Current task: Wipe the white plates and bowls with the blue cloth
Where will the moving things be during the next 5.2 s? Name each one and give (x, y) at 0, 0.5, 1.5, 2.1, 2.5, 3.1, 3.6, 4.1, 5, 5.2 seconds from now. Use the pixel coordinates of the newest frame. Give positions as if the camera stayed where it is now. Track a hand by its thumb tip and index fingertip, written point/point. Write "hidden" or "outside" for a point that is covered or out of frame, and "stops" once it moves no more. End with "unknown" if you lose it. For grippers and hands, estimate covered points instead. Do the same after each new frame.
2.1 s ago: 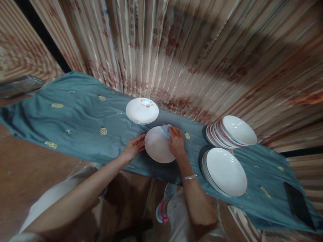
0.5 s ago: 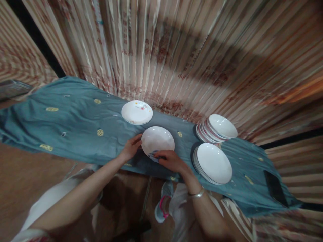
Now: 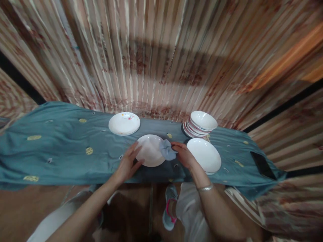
white plate: (150, 150) (151, 148) (147, 146) (144, 147) (143, 146) (144, 147) (144, 147) (146, 144) stops
blue cloth: (168, 150) (172, 140) (138, 133) (152, 134) (154, 140) (155, 149) (146, 154) (134, 149) (150, 131) (153, 131)
left hand: (143, 159)/(143, 148) (147, 163)/(153, 162) (130, 142)/(137, 140) (131, 143)/(135, 140) (129, 145)/(132, 140) (130, 144)/(133, 140) (130, 144)/(134, 140) (128, 144)/(135, 141) (129, 143)/(139, 138) (129, 143)/(139, 139)
right hand: (170, 148)/(167, 146) (175, 137)/(175, 138) (136, 144)/(132, 135) (152, 136)/(152, 129) (154, 143)/(155, 136) (152, 158)/(156, 146) (145, 169)/(141, 157) (136, 161)/(129, 153) (151, 134)/(150, 127) (154, 134)/(154, 128)

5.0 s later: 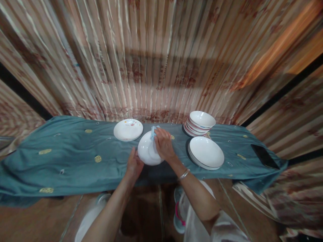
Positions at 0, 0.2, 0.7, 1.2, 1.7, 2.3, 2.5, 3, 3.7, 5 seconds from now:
white plate: (152, 148) (152, 147) (150, 147) (150, 148) (155, 150) (156, 151) stops
blue cloth: (154, 134) (157, 134) (162, 137) (163, 146) (166, 151) (165, 158) (161, 164) (153, 160) (145, 152) (152, 138)
left hand: (136, 147)/(145, 142) (135, 147)/(144, 143) (134, 149)/(140, 145) (137, 148)/(140, 143) (143, 149)/(145, 145) (142, 151)/(144, 146) (142, 151)/(145, 146) (143, 151)/(147, 145) (143, 150)/(146, 149) (148, 152)/(148, 150)
right hand: (155, 137)/(153, 130) (158, 136)/(157, 130) (163, 140)/(163, 135) (161, 153)/(164, 144) (165, 156)/(166, 147) (164, 170)/(165, 156) (160, 179)/(158, 163) (157, 175)/(149, 166) (147, 163)/(142, 161) (155, 140)/(154, 139)

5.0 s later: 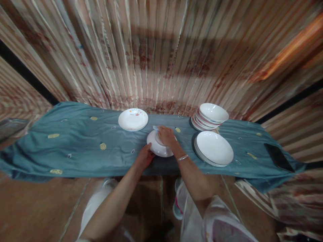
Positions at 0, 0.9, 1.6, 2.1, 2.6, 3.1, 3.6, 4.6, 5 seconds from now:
blue cloth: (156, 130) (169, 138) (164, 145) (154, 148) (149, 143) (150, 134) (161, 131) (160, 143) (152, 142)
right hand: (159, 132)/(158, 130) (168, 143)/(167, 144) (166, 154)/(162, 146) (156, 157)/(154, 150) (150, 148)/(148, 144) (152, 137)/(151, 136) (164, 135)/(162, 130) (164, 149)/(158, 141) (155, 146)/(150, 139)

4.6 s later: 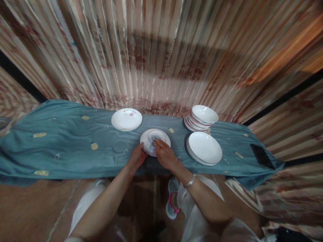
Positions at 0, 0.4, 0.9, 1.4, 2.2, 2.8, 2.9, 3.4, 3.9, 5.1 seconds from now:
blue cloth: (153, 143) (145, 142) (149, 132) (156, 132) (164, 140) (163, 148) (162, 148) (150, 151) (146, 146) (164, 130)
left hand: (144, 143)/(147, 141) (145, 144)/(146, 141) (144, 143)/(146, 139) (144, 143)/(146, 140) (145, 143)/(147, 140) (145, 143)/(147, 140) (145, 143)/(147, 140) (145, 142)/(147, 141) (146, 144)/(146, 143) (156, 141)/(153, 137)
right hand: (157, 149)/(151, 142) (149, 146)/(144, 139) (149, 135)/(147, 132) (158, 133)/(156, 131) (164, 142)/(164, 139) (164, 151)/(165, 149) (163, 153)/(164, 150) (155, 157)/(153, 153) (150, 147)/(146, 142) (166, 130)/(163, 131)

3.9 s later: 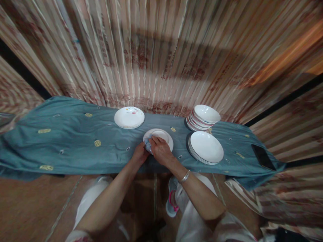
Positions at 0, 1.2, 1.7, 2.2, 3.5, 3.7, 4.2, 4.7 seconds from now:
blue cloth: (148, 144) (166, 128) (170, 122) (170, 129) (161, 132) (159, 132) (152, 131) (142, 137)
left hand: (148, 142)/(148, 141) (159, 139)/(156, 135) (161, 150)/(165, 146) (155, 154)/(162, 152) (145, 149)/(145, 139) (145, 149)/(145, 139) (145, 148)/(145, 139) (138, 140)/(138, 138)
right hand: (152, 145)/(148, 140) (168, 129)/(164, 129) (169, 121)/(165, 122) (169, 128)/(168, 131) (165, 133)/(162, 131) (164, 133)/(160, 130) (155, 132)/(151, 130) (145, 139)/(138, 137)

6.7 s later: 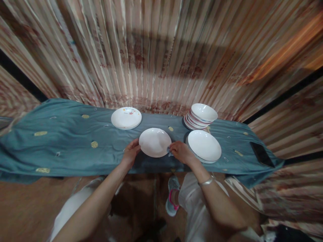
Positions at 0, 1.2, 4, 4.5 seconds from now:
white plate: (155, 143) (155, 143) (204, 143) (203, 144)
blue cloth: (170, 151) (168, 134) (225, 154) (224, 153)
left hand: (143, 145)/(140, 140) (143, 145)/(141, 139) (191, 143)/(192, 134) (190, 145)/(189, 135)
right hand: (173, 149)/(169, 152) (170, 135)/(167, 134) (227, 147)/(221, 150) (224, 146)/(222, 152)

